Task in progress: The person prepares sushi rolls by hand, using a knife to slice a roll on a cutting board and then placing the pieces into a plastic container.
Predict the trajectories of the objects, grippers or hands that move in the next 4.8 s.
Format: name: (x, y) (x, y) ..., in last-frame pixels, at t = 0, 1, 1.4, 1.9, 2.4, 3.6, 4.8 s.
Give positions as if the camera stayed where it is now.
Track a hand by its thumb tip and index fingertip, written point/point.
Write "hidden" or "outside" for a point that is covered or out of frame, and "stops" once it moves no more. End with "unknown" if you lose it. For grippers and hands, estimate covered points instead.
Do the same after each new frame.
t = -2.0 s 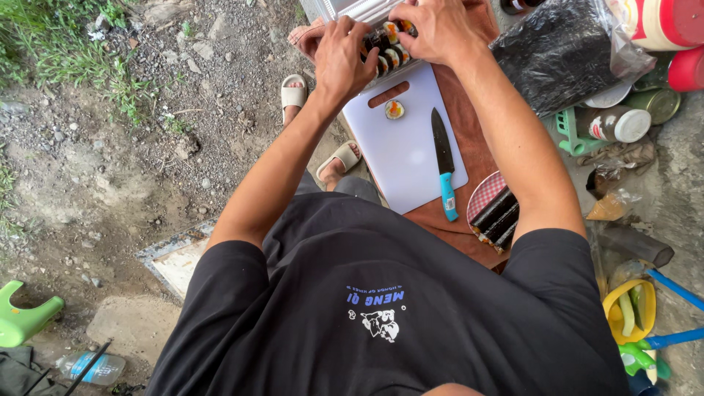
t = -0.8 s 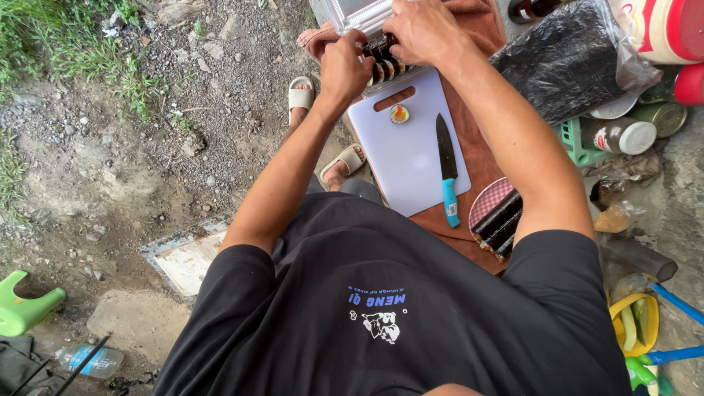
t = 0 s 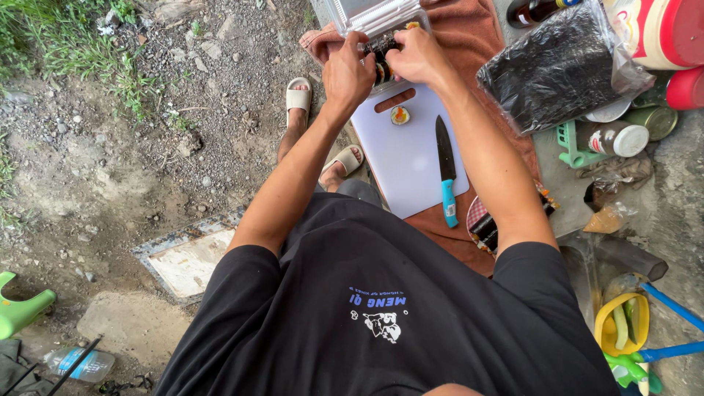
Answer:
bunch of sliced sushi pieces: (382, 59) (386, 57) (386, 57) (386, 62) (366, 67) stops
left hand: (370, 56)/(363, 39) (375, 52)/(375, 43) (378, 55)/(375, 47) (374, 49)/(373, 48) (353, 65)/(353, 53) (341, 64)/(353, 54) (355, 61)/(357, 54)
right hand: (394, 52)/(393, 56) (390, 43)/(406, 33) (390, 45)/(392, 33) (396, 55)/(390, 40) (359, 61)/(370, 44) (366, 59)/(372, 47) (372, 65)/(379, 55)

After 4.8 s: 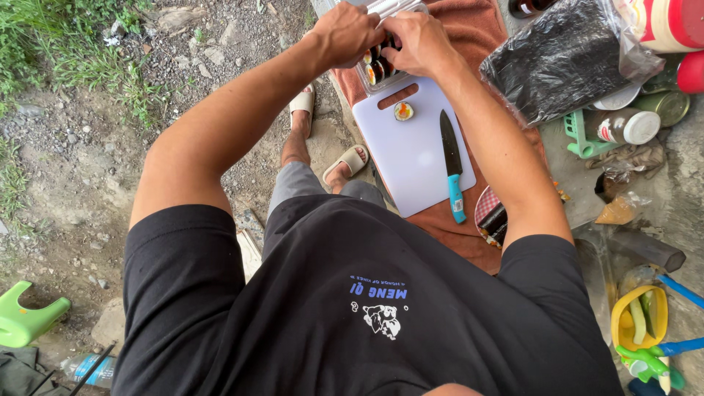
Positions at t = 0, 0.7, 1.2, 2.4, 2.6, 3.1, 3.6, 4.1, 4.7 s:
bunch of sliced sushi pieces: (380, 57) (384, 48) (394, 20) outside outside outside outside outside outside
left hand: (368, 46)/(371, 39) (365, 38)/(372, 44) (368, 27)/(374, 23) outside outside outside outside outside outside
right hand: (387, 50)/(394, 38) (393, 42)/(390, 27) (395, 44)/(393, 30) (372, 34)/(376, 29) (364, 24)/(370, 18) (368, 18)/(373, 10) (374, 2)/outside (391, 3)/(392, 2) outside

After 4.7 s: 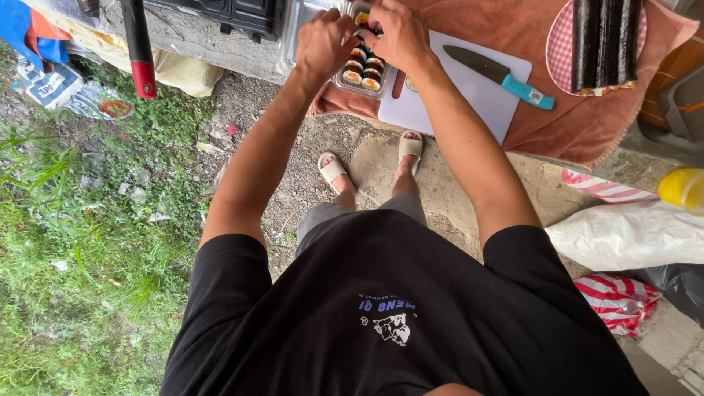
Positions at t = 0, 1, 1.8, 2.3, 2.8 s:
left hand: (355, 41)/(348, 34) (356, 31)/(360, 30) (349, 65)/(347, 66) (344, 73)/(356, 67) (345, 63)/(356, 63)
right hand: (364, 35)/(376, 27) (384, 48)/(380, 41) (366, 73)/(362, 64) (371, 84)/(370, 77) (371, 80)/(372, 71)

